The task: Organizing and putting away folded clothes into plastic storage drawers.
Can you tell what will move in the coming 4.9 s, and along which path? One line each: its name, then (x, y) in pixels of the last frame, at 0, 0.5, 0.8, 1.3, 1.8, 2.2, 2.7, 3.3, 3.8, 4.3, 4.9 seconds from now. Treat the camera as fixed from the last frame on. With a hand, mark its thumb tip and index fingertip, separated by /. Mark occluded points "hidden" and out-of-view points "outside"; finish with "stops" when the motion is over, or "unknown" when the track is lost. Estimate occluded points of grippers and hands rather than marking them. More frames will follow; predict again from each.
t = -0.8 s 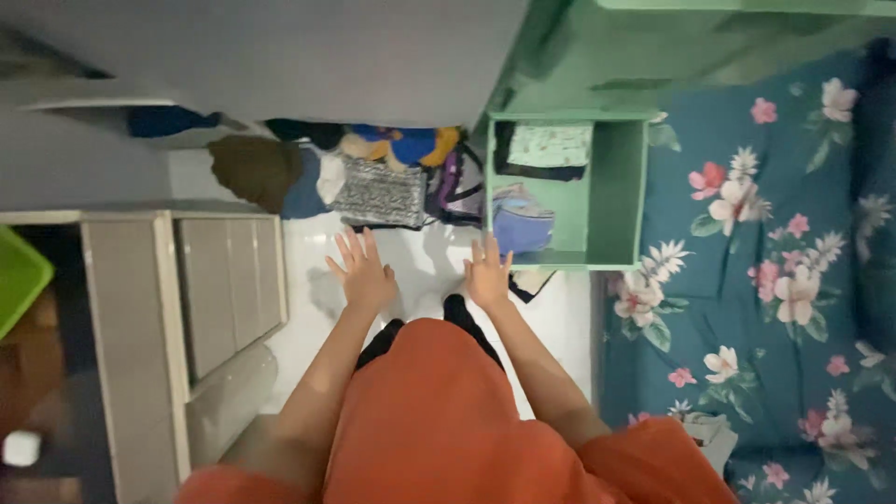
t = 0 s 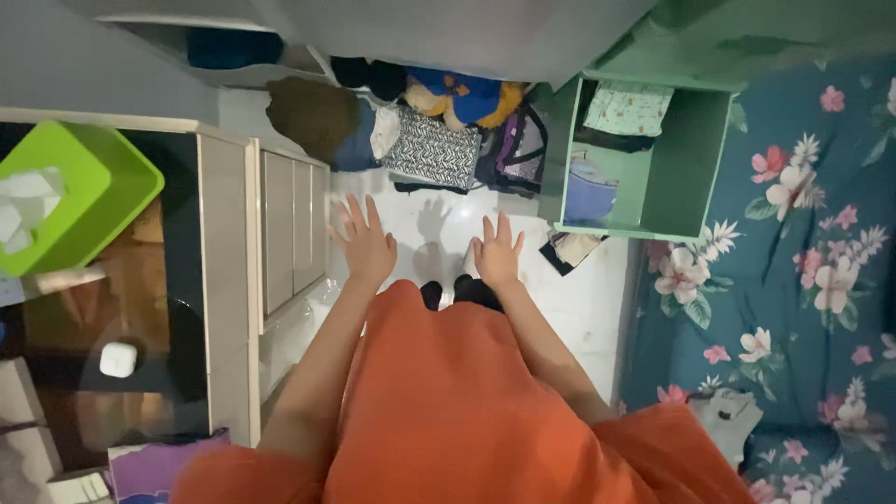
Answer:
green plastic drawer: (637, 158) (637, 158) (637, 158) (637, 158) (637, 158) (637, 158) (637, 158) (637, 158) (641, 155) (649, 141) (646, 116)
left hand: (390, 238)/(366, 199) (399, 237)/(377, 197) (414, 240)/(396, 199) (437, 241)/(428, 198) (492, 239)/(487, 193) (567, 245)/(566, 204) (592, 249)/(597, 210) (573, 229)/(574, 188) (548, 219)/(545, 182) (538, 219)/(534, 184) (517, 221)/(510, 187)
right hand: (474, 241)/(486, 218) (492, 248)/(507, 228) (503, 252)/(518, 233) (517, 264)/(534, 248) (566, 271)/(580, 265) (625, 275)/(637, 269) (630, 286)/(626, 286) (619, 241)/(605, 240) (629, 226)/(619, 219) (642, 195)/(635, 188) (661, 129)/(638, 123)

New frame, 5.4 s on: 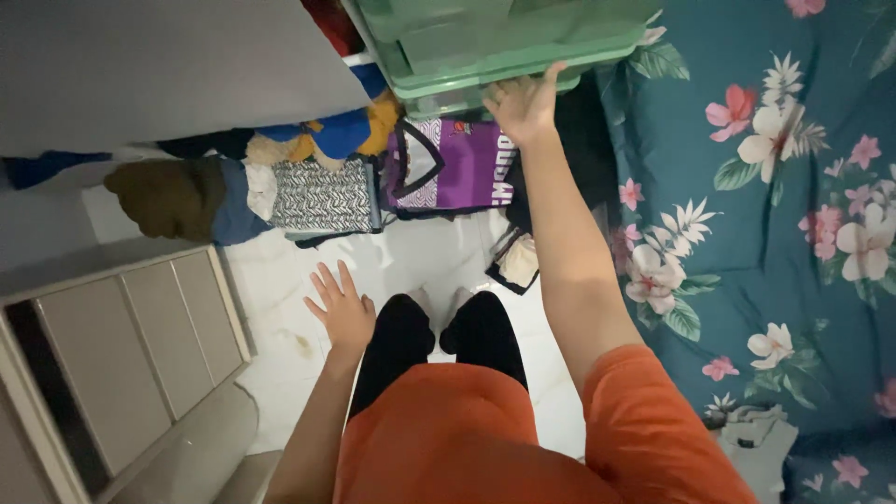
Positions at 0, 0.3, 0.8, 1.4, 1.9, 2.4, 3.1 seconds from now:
left hand: (367, 301)/(339, 265) (369, 297)/(340, 261) (373, 314)/(342, 270) (395, 344)/(367, 291) (397, 360)/(370, 309) (388, 301)/(364, 259) (392, 181)/(370, 173)
right hand: (569, 64)/(516, 69) (567, 67)/(511, 74) (539, 166)/(494, 169) (592, 306)/(585, 291) (555, 340)/(550, 328) (517, 307)/(513, 299) (493, 195)/(500, 184)

